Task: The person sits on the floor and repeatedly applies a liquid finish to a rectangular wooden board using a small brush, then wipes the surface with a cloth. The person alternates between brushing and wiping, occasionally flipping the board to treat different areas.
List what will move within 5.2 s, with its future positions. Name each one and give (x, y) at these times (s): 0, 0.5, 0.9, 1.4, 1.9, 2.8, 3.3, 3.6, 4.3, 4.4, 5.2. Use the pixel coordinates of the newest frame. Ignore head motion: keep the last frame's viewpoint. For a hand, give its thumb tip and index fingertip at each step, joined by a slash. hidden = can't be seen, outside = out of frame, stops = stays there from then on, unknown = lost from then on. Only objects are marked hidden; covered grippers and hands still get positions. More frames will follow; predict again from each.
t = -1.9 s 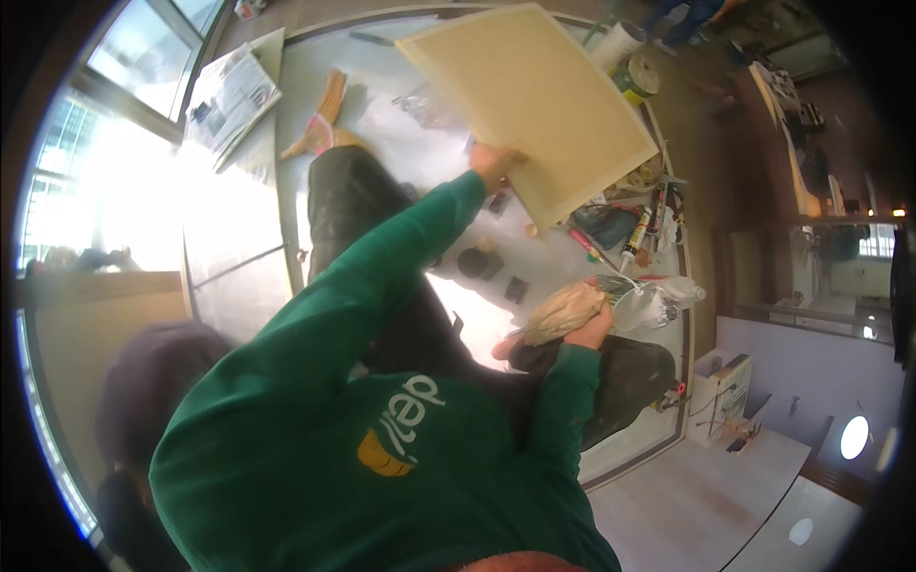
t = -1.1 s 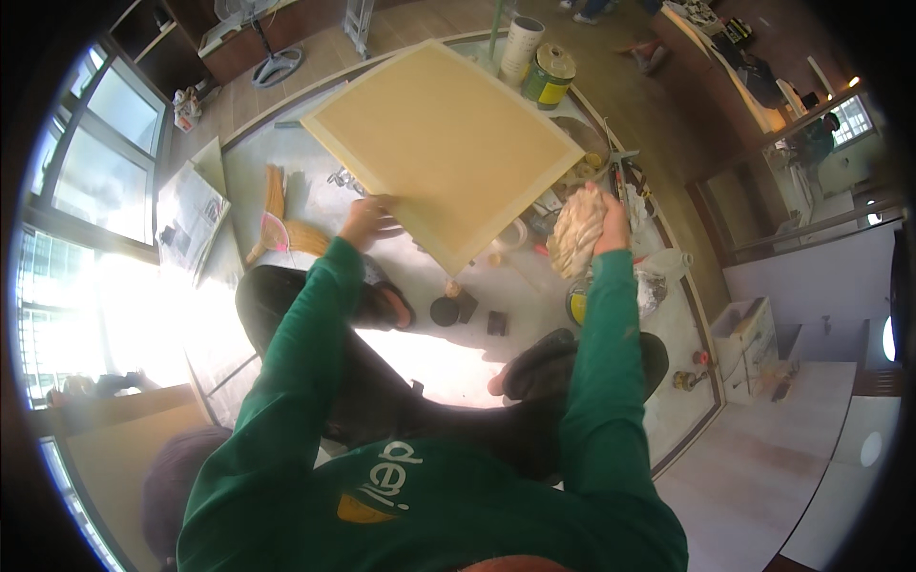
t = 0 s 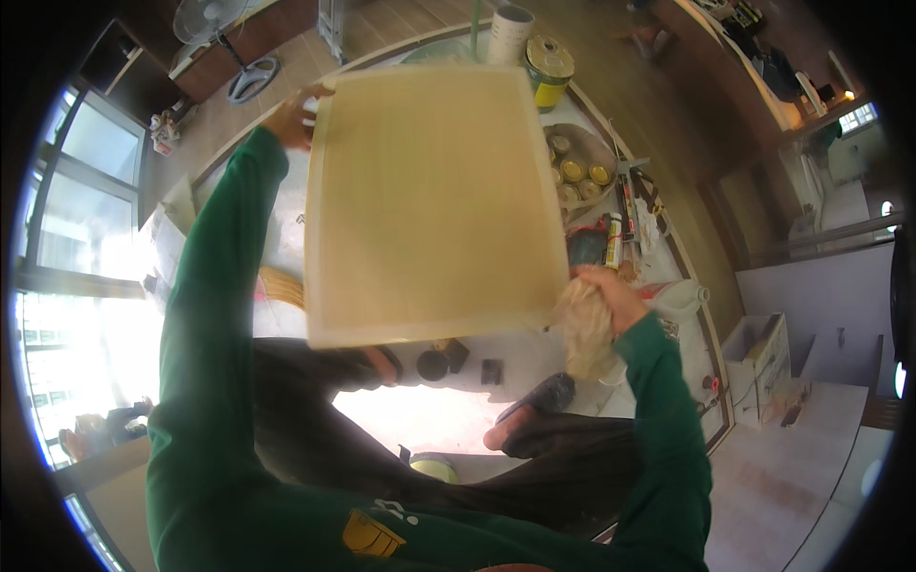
crumpled beige cloth: (587, 329) (464, 389) (524, 367) (384, 346) (353, 314) (305, 251) (323, 255) (327, 256) (396, 255) stops
small dark folded sandpaper: (492, 372) (492, 372) (492, 372) (492, 372) (492, 372) (492, 372) (492, 372) (498, 370) (554, 316) (558, 311) (536, 314)
left hand: (327, 100)/(336, 95) (382, 88)/(386, 71) (462, 275)/(469, 213) (402, 306)/(410, 287) (409, 227)/(415, 207) (317, 184)/(314, 174) (313, 197)/(335, 183) (325, 205)/(334, 185) (408, 202)/(431, 207) (411, 199)/(433, 206) (443, 209)/(445, 206)
right hand: (580, 272)/(563, 273) (476, 343)/(463, 318) (569, 335)/(551, 318) outside (479, 391)/(479, 384) (447, 306)/(463, 298) (443, 355)/(446, 352) (470, 348)/(479, 348) (562, 326)/(555, 306) (566, 322)/(558, 302) (544, 300)/(532, 297)

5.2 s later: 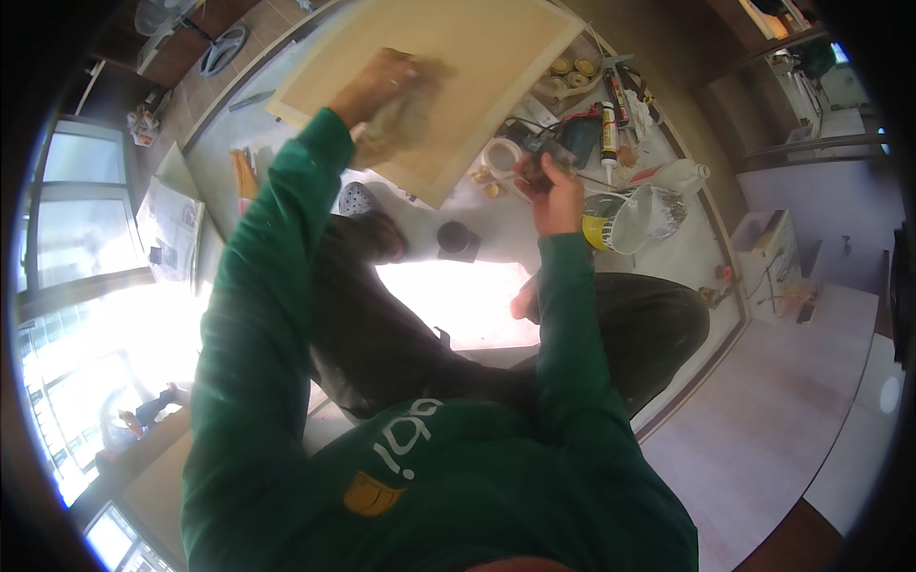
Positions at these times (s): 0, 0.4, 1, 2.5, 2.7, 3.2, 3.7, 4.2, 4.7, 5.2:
crumpled beige cloth: (401, 120) (374, 107) (376, 105) (386, 107) (387, 106) (387, 107) (376, 107) (376, 106) (375, 106) (388, 105)
small dark folded sandpaper: (541, 162) (496, 148) (533, 96) (532, 120) (545, 99) (473, 190) (505, 139) (533, 102) (530, 110) (521, 187)
left hand: (440, 77)/(442, 80) (392, 67)/(405, 62) (408, 62)/(398, 76) (410, 62)/(405, 70) (409, 62)/(405, 68) (407, 63)/(408, 65) (397, 64)/(406, 68) (409, 65)/(398, 77) (398, 68)/(405, 69) (400, 70)/(411, 69)
right hand: (547, 153)/(535, 153) (492, 137)/(494, 142) (530, 90)/(530, 95) (520, 114)/(524, 123) (531, 99)/(535, 107) (469, 178)/(472, 186) (501, 125)/(502, 130) (523, 93)/(525, 99) (518, 100)/(519, 112) (513, 180)/(510, 188)

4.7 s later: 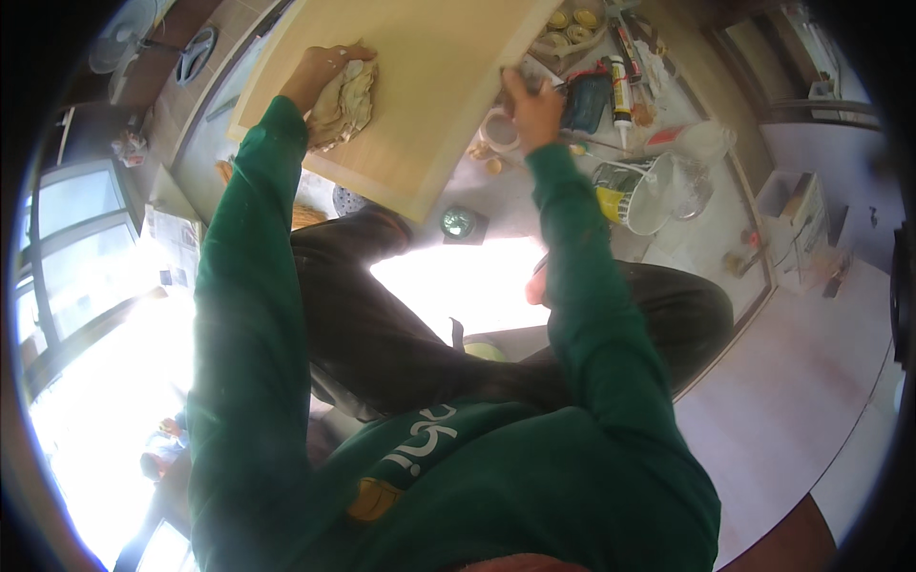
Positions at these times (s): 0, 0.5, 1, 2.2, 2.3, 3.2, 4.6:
crumpled beige cloth: (342, 104) (358, 96) (367, 93) (371, 103) (370, 106) (352, 101) (342, 101)
small dark folded sandpaper: (521, 86) (520, 183) (481, 179) (467, 193) (468, 193) (485, 140) (560, 229)
right hand: (506, 72)/(510, 85) (507, 174)/(506, 181) (472, 155)/(474, 167) (452, 196)/(463, 209) (455, 182)/(466, 196) (489, 118)/(488, 125) (570, 206)/(565, 210)

